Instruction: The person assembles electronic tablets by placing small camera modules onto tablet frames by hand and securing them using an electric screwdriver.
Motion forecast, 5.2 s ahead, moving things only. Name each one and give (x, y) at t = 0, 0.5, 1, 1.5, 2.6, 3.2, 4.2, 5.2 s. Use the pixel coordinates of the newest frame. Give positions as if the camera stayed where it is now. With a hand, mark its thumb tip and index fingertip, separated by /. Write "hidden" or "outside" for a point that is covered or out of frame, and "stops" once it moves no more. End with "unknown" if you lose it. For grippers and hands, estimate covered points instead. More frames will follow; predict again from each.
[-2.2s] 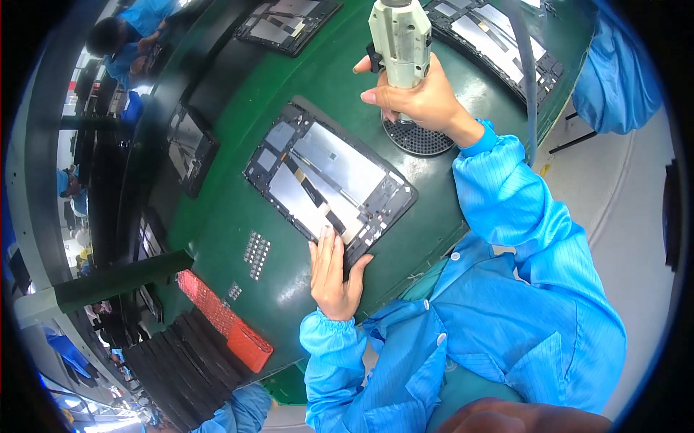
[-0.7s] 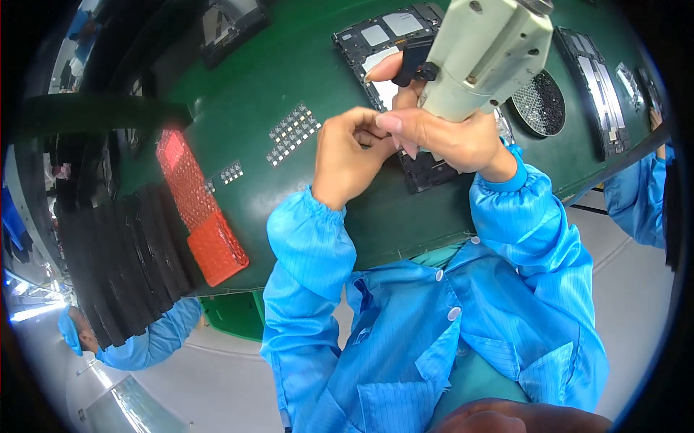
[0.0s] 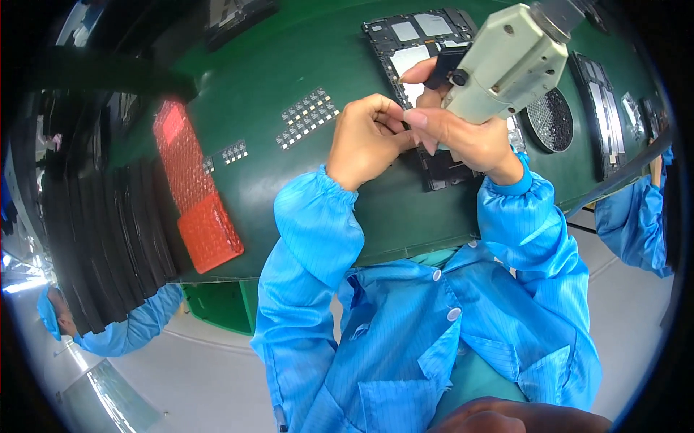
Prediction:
pale green electric screwdriver: (504, 67) (515, 90) (623, 87) (589, 68) (474, 36) (475, 48) (555, 66) (512, 69)
open black tablet frame: (436, 95) (436, 95) (436, 95) (436, 95) (436, 95) (436, 95) (488, 9) outside
left hand: (416, 136)/(402, 123) (357, 118)/(339, 99) (287, 131)/(274, 119) (326, 132)/(318, 138) (309, 128)/(307, 121) (302, 130)/(308, 118) (451, 85)/(463, 55) (269, 4)/outside
right hand: (409, 114)/(406, 76) (420, 124)/(416, 87) (579, 68)/(576, 41) (554, 62)/(556, 47) (403, 87)/(396, 53) (390, 101)/(388, 70) (489, 85)/(487, 48) (489, 101)/(483, 66)

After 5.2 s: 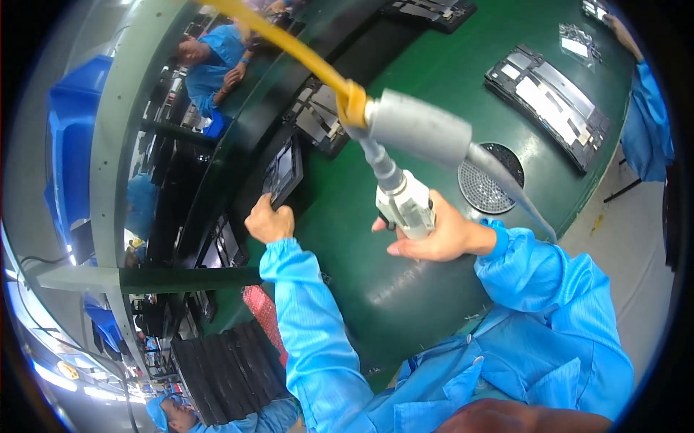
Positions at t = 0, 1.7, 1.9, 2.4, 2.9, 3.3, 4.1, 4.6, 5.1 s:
pale green electric screwdriver: (406, 204) (450, 183) (413, 215) (386, 227) (404, 235) (413, 222) (506, 106) (481, 112) (492, 110)
open black tablet frame: (283, 171) (408, 223) stops
left hand: (277, 208)/(271, 195) (398, 273)/(396, 272) (399, 268)/(395, 265) (396, 259)/(390, 258) (396, 262)/(391, 256) (328, 288)/(310, 280) (328, 282)/(324, 287) (340, 281)/(336, 274) (410, 305)/(402, 296)
right hand: (395, 246)/(381, 225) (400, 231)/(386, 199) (371, 271)/(360, 245) (361, 276)/(351, 257) (375, 283)/(367, 266) (379, 264)/(366, 238) (464, 137)/(461, 110) (451, 149)/(448, 132) (453, 149)/(449, 126)

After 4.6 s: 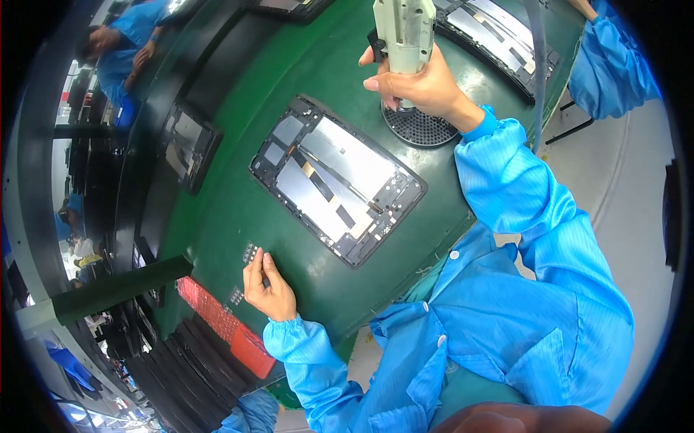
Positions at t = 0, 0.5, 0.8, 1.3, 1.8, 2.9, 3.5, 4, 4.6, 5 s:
pale green electric screwdriver: (404, 38) (419, 31) (306, 135) (287, 155) (296, 154) (303, 196) (297, 136) (441, 28) (412, 40) (432, 44)
open black tablet frame: (337, 180) (337, 180) (337, 180) (337, 180) (337, 180) (260, 42) (224, 91) (202, 128) stops
open black tablet frame: hidden hidden hidden hidden hidden (208, 92) (235, 64) (335, 191) (332, 179) (332, 179)
left hand: (266, 257)/(260, 250) (349, 271)/(337, 262) (344, 256)/(335, 246) (284, 270)/(280, 263) (315, 262)/(309, 252) (272, 71)/(262, 52) (215, 96)/(201, 77) (376, 263)/(359, 241) (304, 245)/(299, 235) (320, 260)/(316, 256)
right hand: (369, 82)/(363, 64) (370, 79)/(364, 55) (279, 212)/(263, 186) (278, 224)/(261, 200) (280, 218)/(264, 193) (314, 216)/(298, 198) (327, 179)/(318, 158) (390, 80)/(388, 62) (379, 93)/(370, 70) (378, 93)/(368, 65)

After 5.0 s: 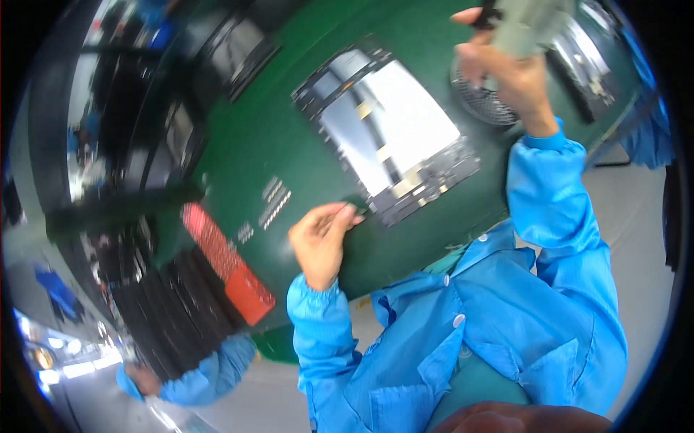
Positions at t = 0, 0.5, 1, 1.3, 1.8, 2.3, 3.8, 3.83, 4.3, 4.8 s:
pale green electric screwdriver: (526, 24) (403, 83) (363, 107) (380, 138) (381, 84) (355, 108) (361, 92) (361, 92) (360, 93) (346, 92)
left hand: (348, 211)/(344, 206) (367, 180)/(359, 177) (364, 177)/(356, 176) (352, 184)/(349, 174) (352, 194)/(348, 185) (361, 178)/(361, 178) (364, 186)/(358, 179) (364, 191)/(356, 180) (373, 198)/(366, 190) (352, 198)/(352, 194)
right hand: (463, 49)/(455, 20) (331, 168)/(313, 124) (319, 189)/(303, 155) (332, 200)/(313, 175) (323, 175)/(300, 129) (321, 186)/(299, 158) (316, 180)/(296, 145) (316, 180)/(296, 144) (311, 176)/(294, 135) (310, 182)/(290, 140)

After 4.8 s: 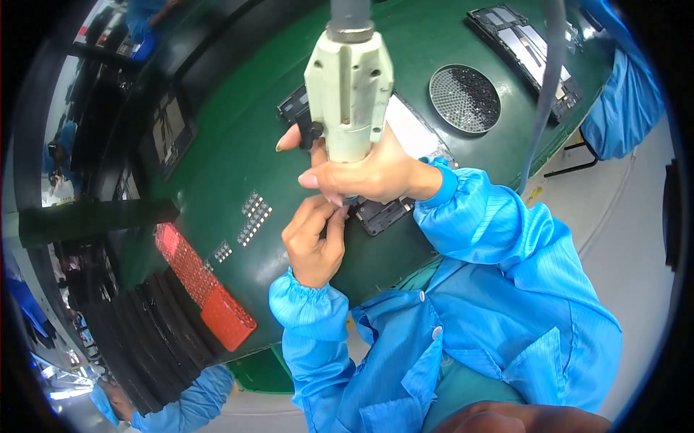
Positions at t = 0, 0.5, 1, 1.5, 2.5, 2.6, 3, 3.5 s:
pale green electric screwdriver: (348, 95) (383, 85) (397, 87) (393, 92) (359, 115) (362, 115) (369, 125) (441, 47)
left hand: (339, 207)/(340, 202) (351, 204)/(348, 193) (350, 207)/(346, 198) (355, 208)/(349, 199) (346, 188)/(342, 191) (347, 188)/(343, 192) (340, 191)/(337, 188) (266, 217)/(247, 207)
right hand: (309, 179)/(290, 138) (316, 166)/(299, 130) (317, 168)/(301, 131) (319, 173)/(300, 137) (315, 193)/(295, 159) (316, 195)/(296, 160) (321, 208)/(311, 189) (364, 130)/(347, 80)

